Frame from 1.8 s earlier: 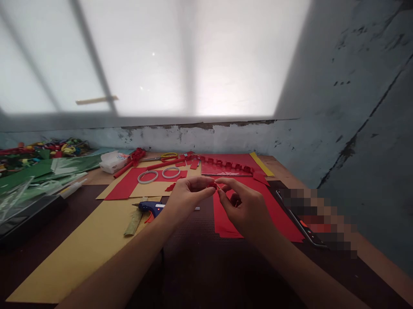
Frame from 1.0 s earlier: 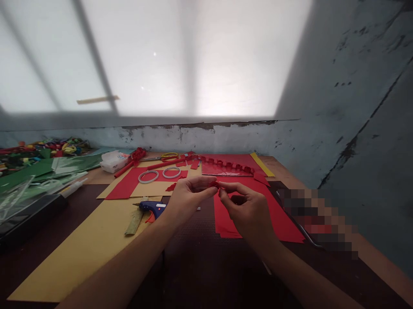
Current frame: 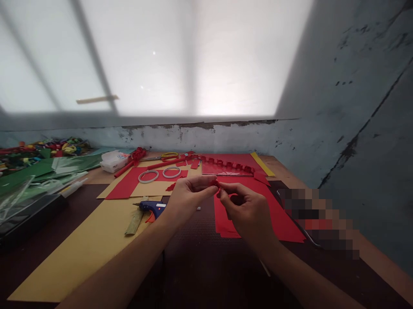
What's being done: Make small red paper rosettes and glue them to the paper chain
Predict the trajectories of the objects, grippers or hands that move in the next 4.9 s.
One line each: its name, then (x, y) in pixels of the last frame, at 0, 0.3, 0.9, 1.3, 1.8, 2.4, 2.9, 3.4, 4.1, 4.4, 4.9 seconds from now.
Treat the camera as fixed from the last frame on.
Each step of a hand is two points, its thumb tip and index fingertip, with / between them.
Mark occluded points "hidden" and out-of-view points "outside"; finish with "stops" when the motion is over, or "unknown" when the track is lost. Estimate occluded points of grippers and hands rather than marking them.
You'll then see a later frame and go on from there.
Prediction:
right hand: (220, 189)/(216, 187) (220, 190)/(216, 187) (222, 190)/(219, 184) (221, 189)/(217, 187) (222, 191)/(221, 178) (222, 191)/(217, 186) (224, 190)/(223, 176) (224, 186)/(219, 180) (224, 190)/(217, 183) stops

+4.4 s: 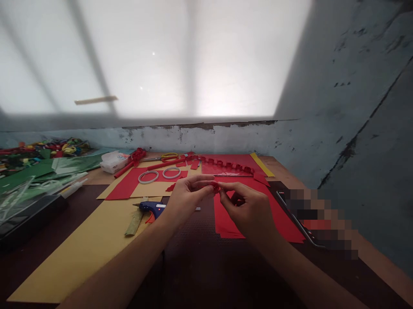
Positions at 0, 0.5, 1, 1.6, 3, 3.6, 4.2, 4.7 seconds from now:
right hand: (223, 191)/(217, 185) (222, 190)/(218, 185) (223, 191)/(218, 184) (222, 193)/(216, 186) (223, 194)/(217, 189) (223, 193)/(219, 187) (228, 189)/(226, 176) (220, 192)/(213, 183)

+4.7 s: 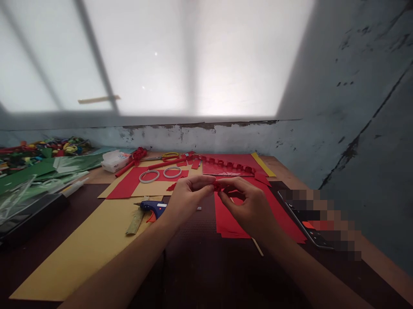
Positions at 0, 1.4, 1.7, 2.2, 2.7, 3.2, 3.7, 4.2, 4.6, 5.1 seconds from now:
small red paper rosette: (218, 185) (219, 183) (219, 182) (219, 183) (218, 183) (219, 184) (218, 186) (218, 192) stops
left hand: (217, 186)/(218, 179) (220, 189)/(223, 180) (219, 188)/(219, 178) (218, 187)/(218, 177) (218, 189)/(219, 177) (218, 187)/(220, 181) (219, 194)/(223, 176) (218, 195)/(225, 187) (219, 198)/(224, 188) (215, 200)/(224, 193)

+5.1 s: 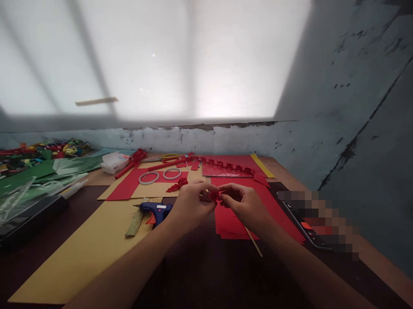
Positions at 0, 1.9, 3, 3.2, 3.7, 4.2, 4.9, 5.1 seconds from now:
small red paper rosette: (215, 195) (158, 172) (148, 171) (147, 172) (151, 173) (137, 214) (136, 225) (137, 223)
blue hot glue gun: (158, 210) (158, 210) (158, 210) (158, 210) (158, 210) (157, 211) (163, 197) (163, 186)
left hand: (214, 201)/(222, 194) (166, 177)/(163, 172) (157, 173)/(153, 169) (157, 174)/(154, 170) (160, 177)/(157, 171) (143, 217)/(143, 209) (142, 229)/(144, 222) (143, 228)/(143, 221)

